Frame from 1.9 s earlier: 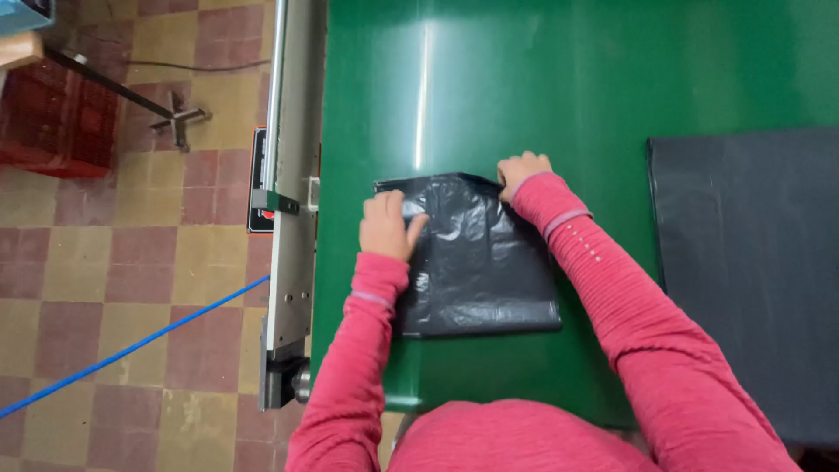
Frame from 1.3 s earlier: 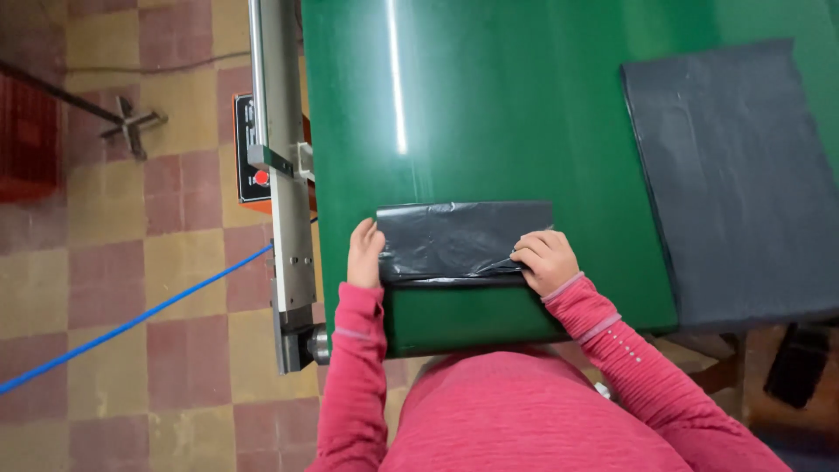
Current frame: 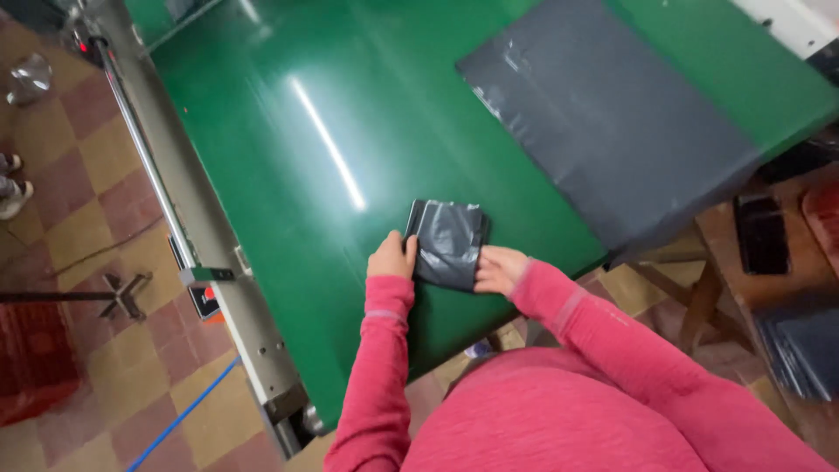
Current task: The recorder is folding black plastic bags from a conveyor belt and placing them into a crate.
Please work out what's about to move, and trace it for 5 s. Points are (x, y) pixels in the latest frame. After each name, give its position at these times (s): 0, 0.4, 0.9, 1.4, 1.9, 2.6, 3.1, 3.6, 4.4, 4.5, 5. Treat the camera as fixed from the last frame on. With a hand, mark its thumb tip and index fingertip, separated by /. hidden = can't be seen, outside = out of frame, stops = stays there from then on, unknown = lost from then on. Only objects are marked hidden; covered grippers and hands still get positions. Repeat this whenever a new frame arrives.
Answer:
black plastic bag: (447, 244) (353, 220) (353, 220) (353, 220) (353, 220) (353, 220) (353, 220) (353, 220) (415, 175) (416, 171) (585, 180)
black plastic bag: (606, 125) (590, 121) (522, 62) (481, 63) (463, 56) (488, 73) (512, 110) (505, 113) (414, 174) (414, 172) (589, 179)
left hand: (414, 236)/(398, 247) (568, 261)/(582, 246) (510, 137)/(509, 127) (420, 72)/(412, 74) (415, 73)/(430, 74) (468, 163)/(465, 162) (478, 94)/(482, 117) (490, 135)/(475, 131) (399, 168)/(377, 156) (396, 162)/(379, 153) (570, 178)/(579, 157)
right hand: (483, 250)/(467, 256) (632, 241)/(604, 232) (658, 167)/(651, 139) (493, 9)/outside (474, 18)/(470, 3) (502, 147)/(483, 123) (548, 137)/(541, 132) (538, 132)/(542, 112) (439, 183)/(446, 163) (434, 178)/(445, 157) (604, 206)/(621, 188)

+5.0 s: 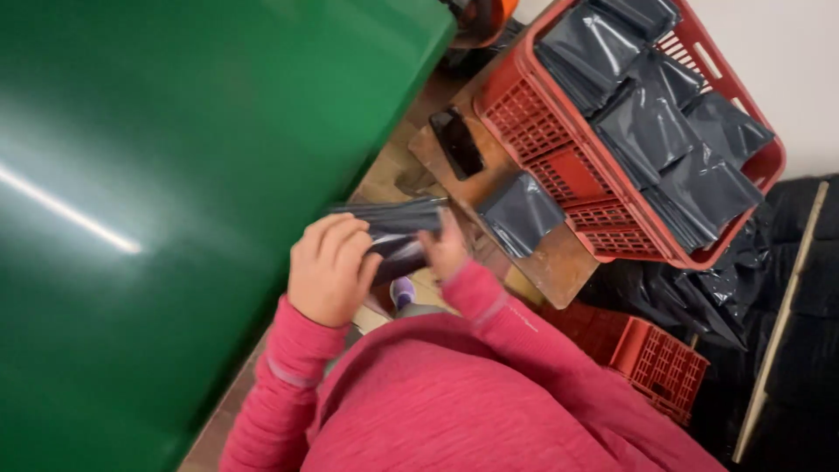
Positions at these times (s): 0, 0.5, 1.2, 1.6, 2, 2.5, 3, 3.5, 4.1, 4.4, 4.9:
black plastic bag: (392, 240) (526, 208) (541, 275) (541, 275) (541, 275) (541, 275) hidden hidden hidden hidden hidden
black plastic bag: hidden hidden (8, 300) (10, 369) (26, 380) outside (10, 459) (130, 398) (110, 400) (121, 391) (257, 368)
left hand: (372, 254)/(368, 239) (414, 266)/(407, 252) (246, 385)/(211, 382) (137, 465)/(114, 456) outside outside outside outside outside outside (199, 443)/(225, 437)
right hand: (421, 231)/(427, 210) (547, 220)/(556, 213) (359, 317)/(357, 291) (276, 327)/(276, 326) (275, 341)/(270, 337) (232, 420)/(217, 408) (82, 294)/(86, 346) (23, 349)/outside (128, 415)/(99, 425) (171, 400)/(150, 406) (285, 435)/(265, 435)

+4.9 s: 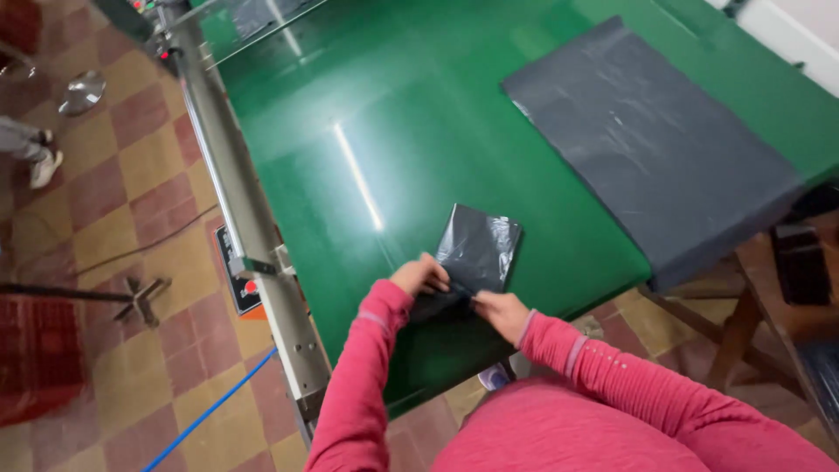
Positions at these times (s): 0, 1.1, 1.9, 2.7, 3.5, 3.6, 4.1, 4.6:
black plastic bag: (467, 260) (410, 243) (410, 243) (410, 243) (410, 243) (410, 243) (410, 243) (472, 182)
black plastic bag: (649, 151) (681, 128) (581, 74) (591, 91) (585, 141) (587, 146) (641, 145) (470, 179)
left hand: (433, 268)/(443, 278) (673, 266)/(686, 258) (505, 49)/(485, 47) (499, 100)/(506, 97) (554, 116)/(556, 153) (538, 111)/(540, 146) (614, 117)/(596, 121) (432, 152)/(414, 154)
right hand: (477, 307)/(465, 297) (750, 286)/(729, 255) outside (664, 99)/(655, 90) (584, 198)/(578, 181) (606, 172)/(599, 163) (656, 163)/(656, 156) (473, 180)/(478, 162)

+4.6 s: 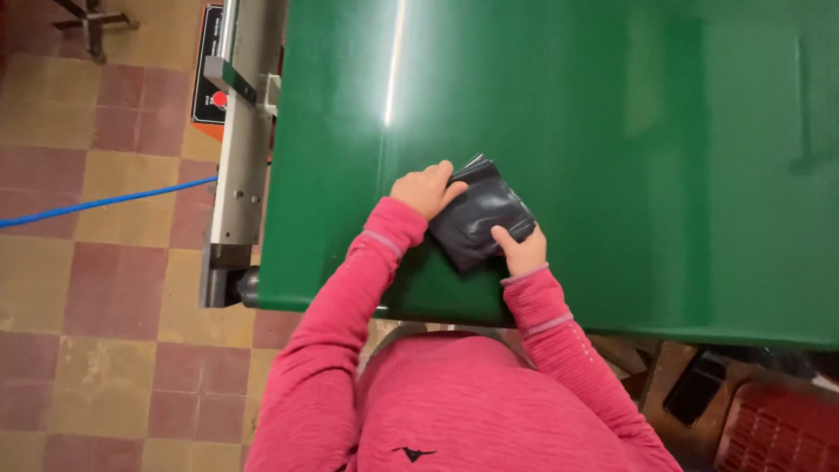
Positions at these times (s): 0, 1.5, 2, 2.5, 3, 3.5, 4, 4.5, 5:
black plastic bag: (482, 216) (696, 428) stops
black plastic bag: hidden hidden outside (356, 107) (311, 148) (342, 182) (341, 159) (351, 180) (385, 202)
left hand: (463, 182)/(442, 175) (634, 374)/(624, 361) (472, 299)/(453, 304) (299, 227)/(309, 193) (241, 227)/(237, 213) (280, 122)/(271, 115) (266, 119)/(300, 132) (238, 143)/(267, 139) (322, 239)/(315, 238)
right hand: (494, 227)/(505, 210) (750, 463)/outside (514, 311)/(519, 298) (457, 240)/(457, 245) (471, 240)/(455, 237) (398, 114)/(419, 96) (376, 107)/(376, 85) (403, 212)/(395, 199) (348, 261)/(336, 223)

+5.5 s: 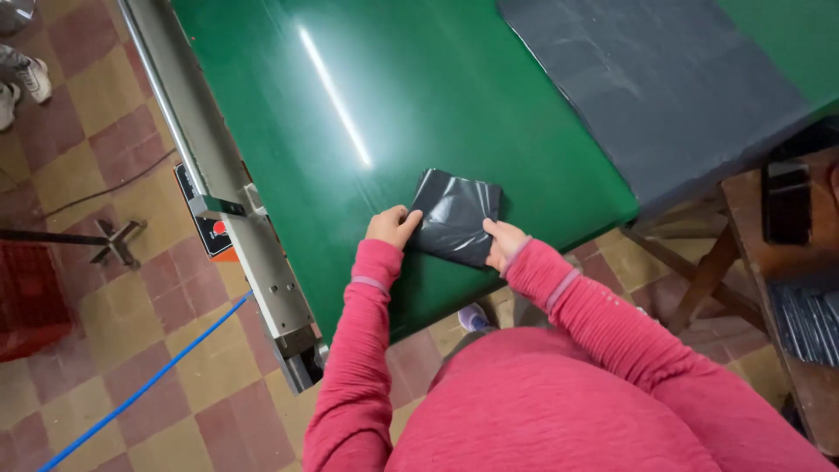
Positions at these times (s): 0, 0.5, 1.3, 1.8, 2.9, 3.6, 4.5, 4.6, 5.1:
black plastic bag: (454, 218) (398, 225) (398, 225) (398, 225) (398, 225) (398, 225) (463, 131) (458, 133) (683, 146)
black plastic bag: (649, 79) (649, 79) outside outside (603, 17) (650, 40) (450, 113) (452, 107) (720, 116)
left hand: (420, 215)/(410, 224) (610, 242)/(628, 216) (482, 1)/outside (474, 9)/(458, 12) (582, 108)/(565, 108) (624, 36)/(610, 41) (431, 111)/(408, 103) (432, 112)/(411, 108) (712, 62)/(727, 25)
right hand: (484, 217)/(470, 217) (668, 211)/(634, 208) outside outside (584, 111)/(567, 94) (665, 84)/(658, 71) (465, 138)/(485, 99) (460, 136)/(489, 70) (749, 125)/(766, 122)

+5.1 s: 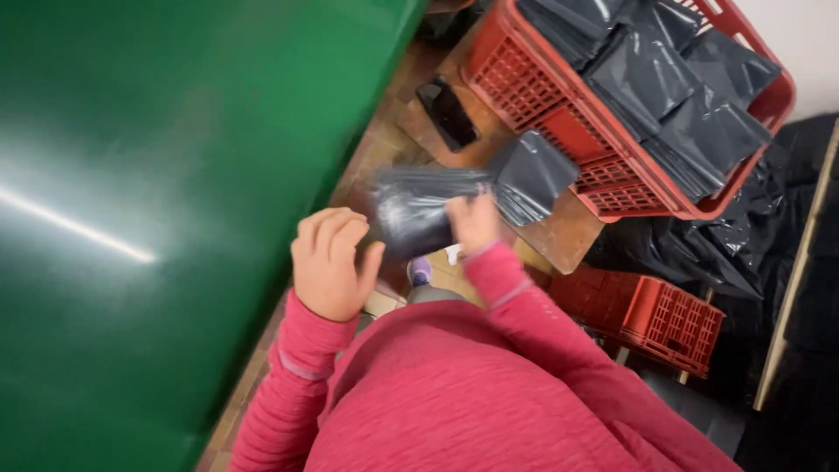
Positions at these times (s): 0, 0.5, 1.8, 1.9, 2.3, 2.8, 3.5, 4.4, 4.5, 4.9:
black plastic bag: (426, 214) (510, 187) hidden hidden hidden hidden hidden hidden hidden hidden
left hand: (375, 241)/(363, 223) (422, 258)/(408, 254) outside outside (34, 398)/(5, 397) (77, 441)/(73, 436) outside outside outside outside/(0, 435)
right hand: (452, 201)/(462, 192) (536, 190)/(549, 182) (227, 301)/(228, 290) (231, 292)/(235, 285) (235, 288)/(240, 287) (218, 291)/(229, 289) (269, 309)/(266, 317) (45, 312)/(21, 290) (43, 310)/(20, 296) (158, 339)/(132, 348)

